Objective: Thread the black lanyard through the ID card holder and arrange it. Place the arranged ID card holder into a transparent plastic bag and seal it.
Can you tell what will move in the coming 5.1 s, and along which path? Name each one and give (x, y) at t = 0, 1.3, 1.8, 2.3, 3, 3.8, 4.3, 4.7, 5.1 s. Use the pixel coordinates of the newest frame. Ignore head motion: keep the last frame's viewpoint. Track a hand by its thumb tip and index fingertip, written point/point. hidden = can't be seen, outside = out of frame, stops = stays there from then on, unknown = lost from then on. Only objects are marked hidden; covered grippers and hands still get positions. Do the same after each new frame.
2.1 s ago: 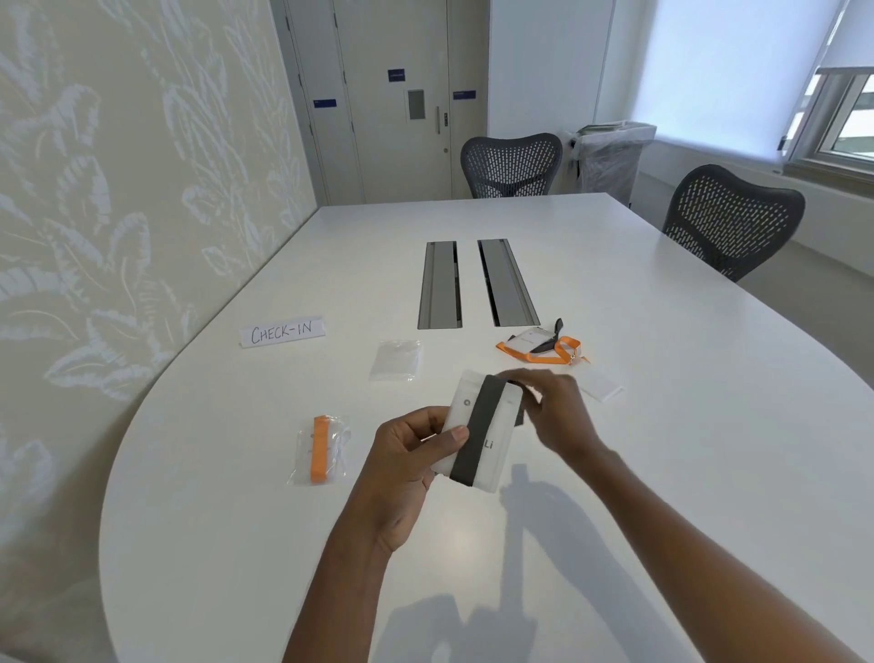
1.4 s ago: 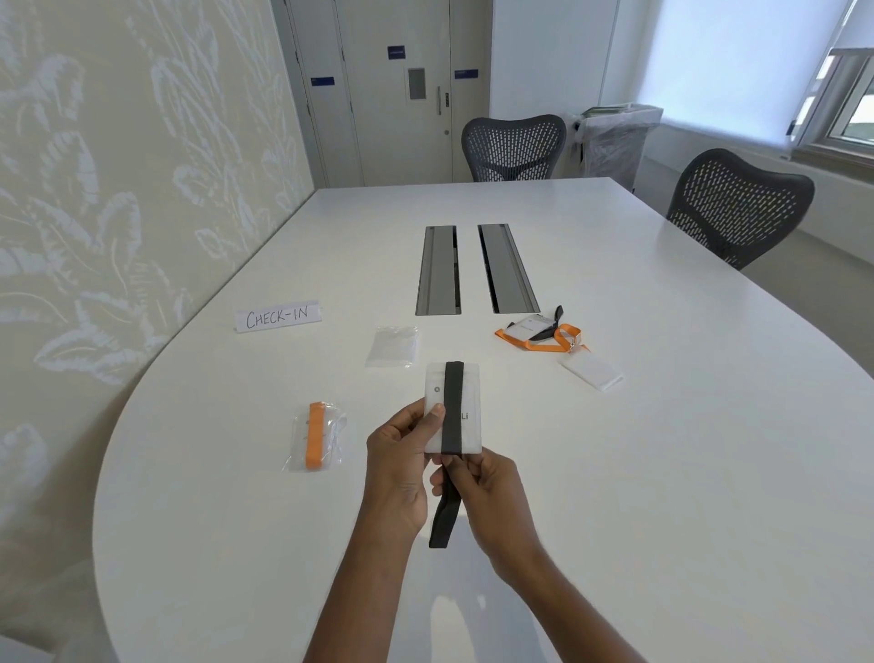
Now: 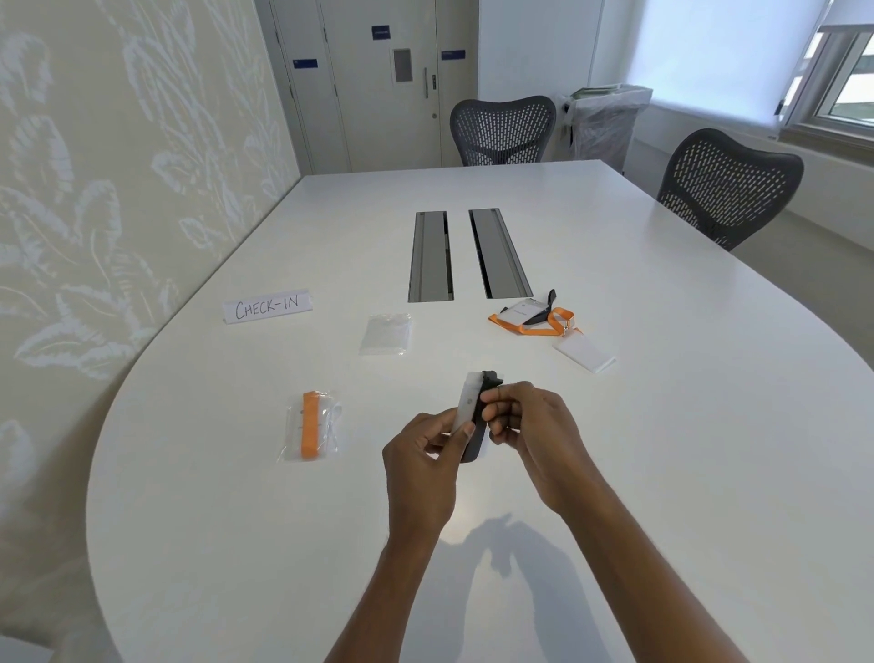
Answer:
ID card holder with black lanyard: (474, 416) (507, 463) (508, 460) (502, 476) stops
transparent plastic bag: (386, 334) (386, 334) (386, 334) (386, 334) (386, 334) (393, 331) (408, 338) (439, 384) (443, 418)
left hand: (463, 424)/(468, 411) (501, 452)/(486, 423) (500, 444)/(480, 418) (417, 414)/(409, 395) (410, 412)/(402, 397) (412, 412)/(404, 397) (414, 410)/(404, 395) (394, 412)/(398, 393) (429, 395)/(432, 386)
right hand: (507, 397)/(480, 405) (498, 426)/(500, 429) (517, 417)/(519, 416) (469, 383)/(467, 389) (406, 328)/(415, 334) (418, 331)/(421, 328) (430, 341)/(421, 340) (470, 383)/(462, 386) (470, 411)/(457, 411)

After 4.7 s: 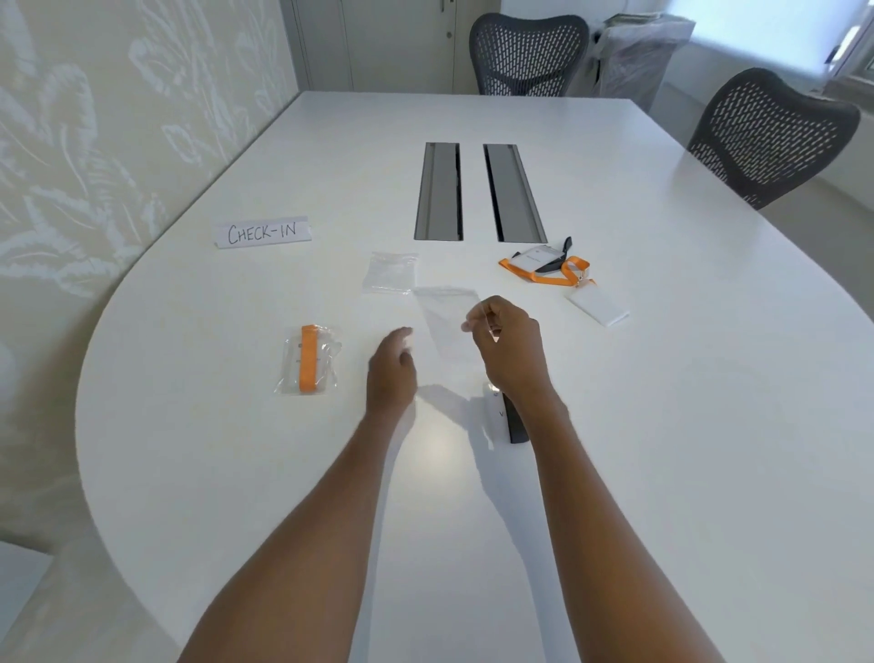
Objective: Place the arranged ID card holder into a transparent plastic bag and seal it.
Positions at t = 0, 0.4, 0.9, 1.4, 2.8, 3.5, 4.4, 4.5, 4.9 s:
transparent plastic bag: (449, 323) (452, 358) (452, 369) (461, 369) (463, 358) (484, 362) (482, 397) (479, 393) (475, 391)
left hand: (396, 350)/(401, 331) (439, 333)/(442, 324) (411, 353)/(421, 342) (440, 354)/(439, 350) (453, 360)/(461, 358) (449, 366)/(459, 369) (464, 370)/(467, 373) (464, 369)/(467, 370) (448, 377)/(459, 380)
right hand: (482, 324)/(473, 326) (481, 353)/(467, 352) (488, 349)/(492, 328) (452, 363)/(450, 354) (470, 367)/(462, 364) (465, 372)/(466, 376) (475, 363)/(474, 355) (479, 366)/(475, 360) (491, 369)/(483, 364)

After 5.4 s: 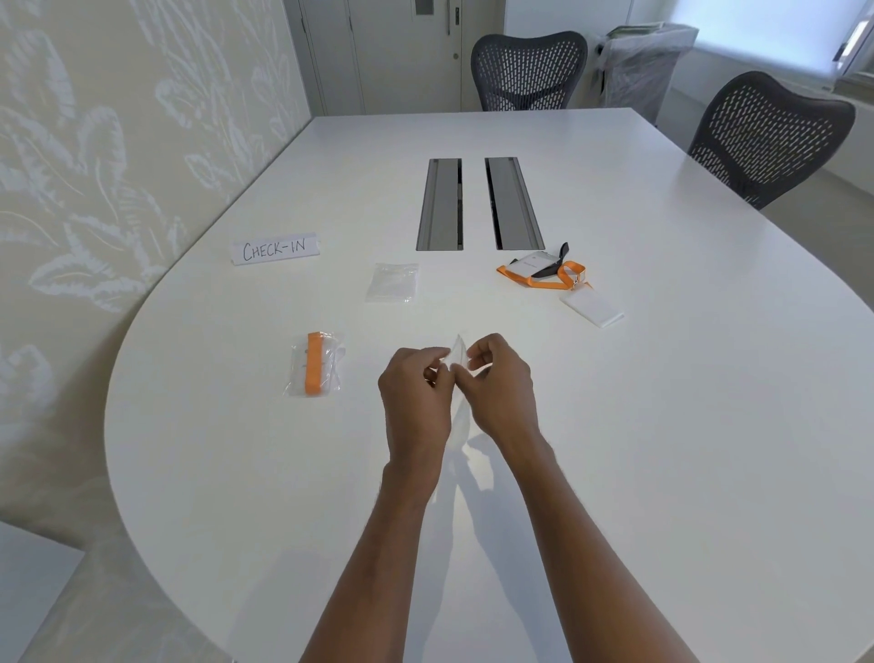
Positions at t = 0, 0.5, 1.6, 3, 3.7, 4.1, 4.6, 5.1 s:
ID card holder with black lanyard: hidden hidden (506, 394) (471, 369) (475, 392) (457, 397) (463, 402) (469, 399)
transparent plastic bag: (459, 372) (441, 372) (459, 397) (465, 375) (466, 386) (456, 395) (463, 400) (469, 397)
left hand: (435, 367)/(441, 346) (415, 367)/(420, 342) (444, 385)/(452, 388) (452, 372)/(461, 358) (458, 370)/(466, 365) (439, 356)/(438, 344) (446, 373)/(446, 366) (447, 370)/(447, 367)
right hand: (456, 369)/(470, 364) (444, 366)/(459, 361) (518, 367)/(525, 361) (482, 383)/(486, 390) (470, 384)/(458, 374) (480, 378)/(472, 371) (492, 375)/(492, 367) (508, 373)/(506, 369)

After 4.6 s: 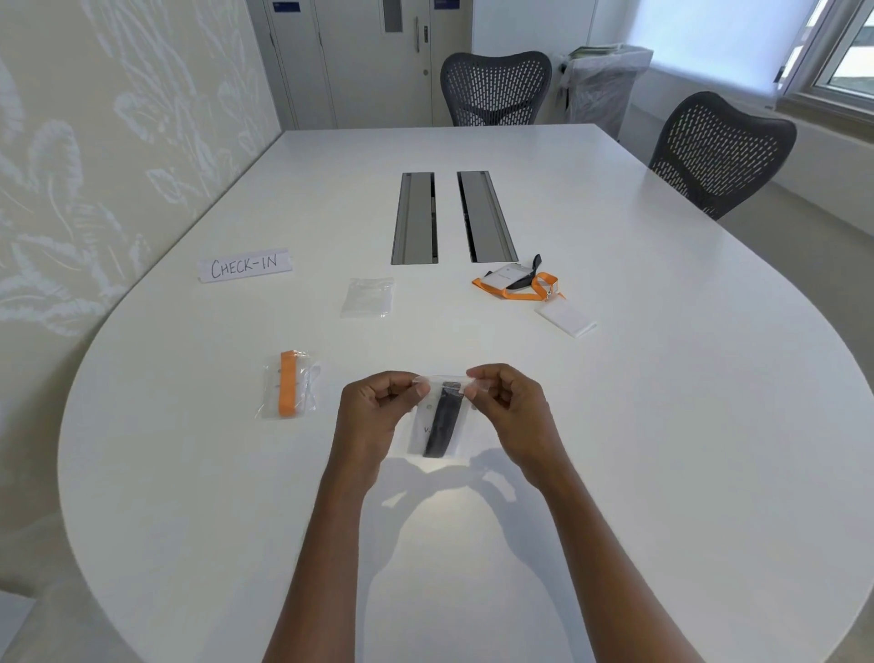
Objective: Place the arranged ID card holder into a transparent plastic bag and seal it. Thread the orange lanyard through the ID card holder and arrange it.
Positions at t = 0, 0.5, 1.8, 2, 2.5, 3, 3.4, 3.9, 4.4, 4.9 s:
ID card holder with black lanyard: (442, 418) (448, 415) (420, 407) (396, 387) (334, 380) (334, 373) (322, 366) (320, 375) stops
transparent plastic bag: (442, 416) (448, 412) (420, 403) (399, 384) (336, 379) (338, 371) (326, 364) (322, 376) stops
left hand: (424, 390)/(423, 383) (425, 387)/(424, 384) (364, 383)/(360, 374) (335, 413)/(316, 396) (281, 445)/(296, 412) (288, 421)/(286, 397) (279, 407)/(272, 382) (375, 396)/(374, 372) (501, 365)/(492, 344) (503, 369)/(492, 348)
right hand: (470, 390)/(470, 382) (486, 388)/(484, 383) (411, 405)/(422, 398) (384, 382)/(401, 385) (324, 374)/(355, 363) (321, 401)/(322, 390) (303, 397)/(313, 369) (398, 382)/(402, 373) (537, 350)/(544, 333) (536, 306)/(545, 283)

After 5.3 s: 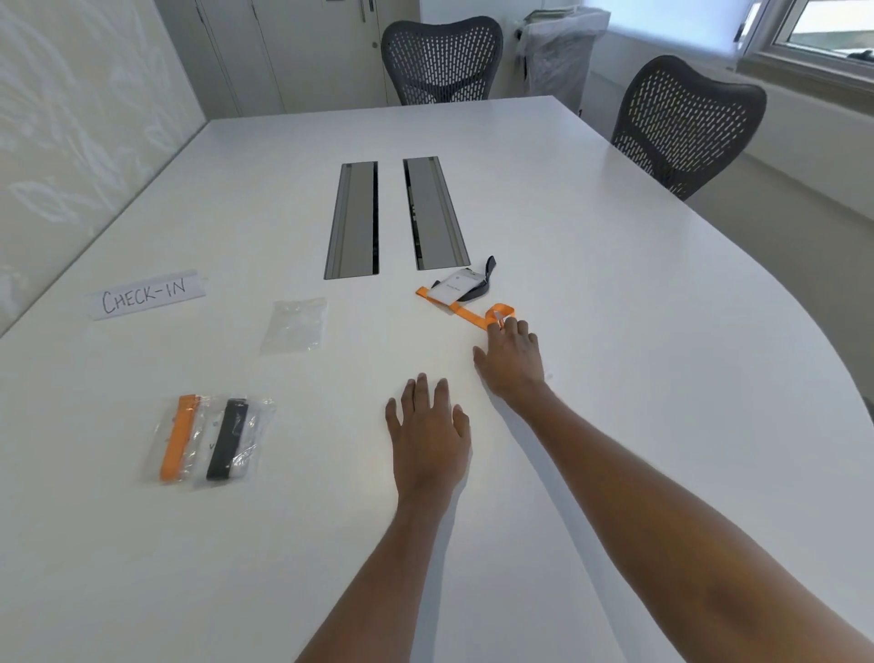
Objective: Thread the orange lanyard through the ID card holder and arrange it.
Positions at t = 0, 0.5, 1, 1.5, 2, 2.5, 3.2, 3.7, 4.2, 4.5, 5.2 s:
ID card holder with orange lanyard: (519, 366) (473, 423) (434, 448) (375, 456) (368, 447) (341, 370) (354, 388) (369, 417) (393, 449) (396, 474) (359, 424)
left hand: (452, 408)/(440, 382) (403, 424)/(409, 395) (398, 453)/(425, 460) (353, 460)/(370, 454) (347, 458)/(360, 443) (322, 391)/(318, 370) (342, 402)/(338, 401) (347, 430)/(346, 414) (358, 448)/(368, 423) (363, 479)/(385, 446) (338, 441)/(348, 419)
right hand: (479, 348)/(496, 325) (430, 421)/(447, 383) (445, 404)/(417, 402) (408, 434)/(383, 408) (401, 367)/(385, 370) (370, 432)/(343, 456) (367, 480)/(377, 474) (396, 412)/(392, 419) (421, 371)/(433, 374) (423, 378)/(428, 396) (384, 471)/(372, 499)

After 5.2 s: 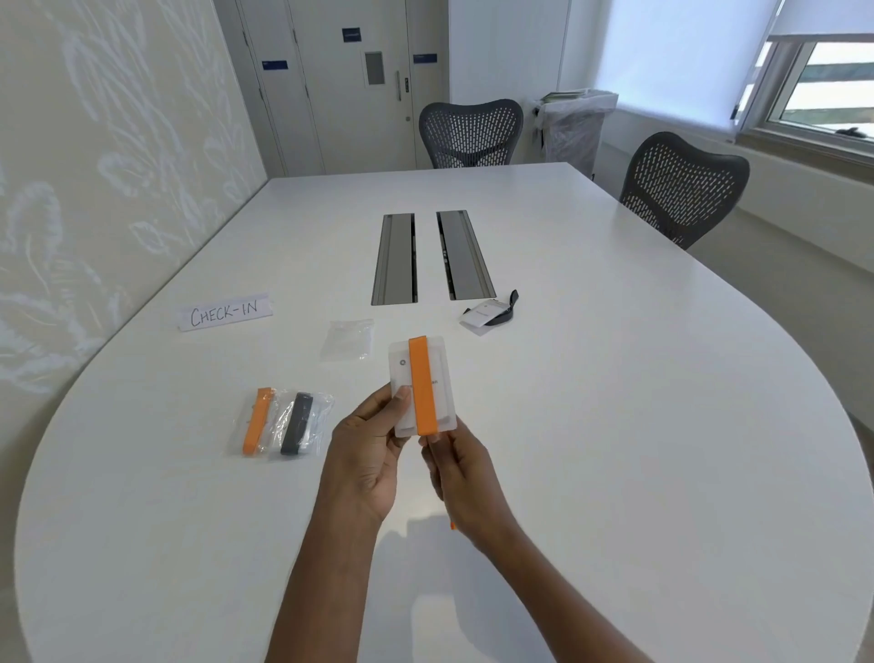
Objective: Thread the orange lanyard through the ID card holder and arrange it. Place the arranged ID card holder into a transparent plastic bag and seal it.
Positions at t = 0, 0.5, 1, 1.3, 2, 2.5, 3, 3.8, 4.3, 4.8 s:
ID card holder with orange lanyard: (422, 387) (422, 390) (451, 413) (451, 421) (452, 432) (471, 436) (480, 426) (487, 422) stops
left hand: (409, 394)/(416, 379) (408, 399)/(406, 388) (430, 423)/(436, 414) (435, 429)/(441, 422) (435, 434)/(436, 426) (466, 431)/(457, 418) (475, 429)/(466, 401) (472, 422)/(463, 402) (375, 410)/(369, 394) (366, 413)/(369, 387)
right hand: (436, 429)/(427, 448) (435, 448)/(410, 466) (463, 422)/(441, 427) (478, 399)/(461, 417) (455, 400)/(464, 386) (473, 395)/(467, 399) (474, 392)/(474, 393) (507, 403)/(503, 393) (418, 427)/(414, 429) (371, 347)/(381, 348)

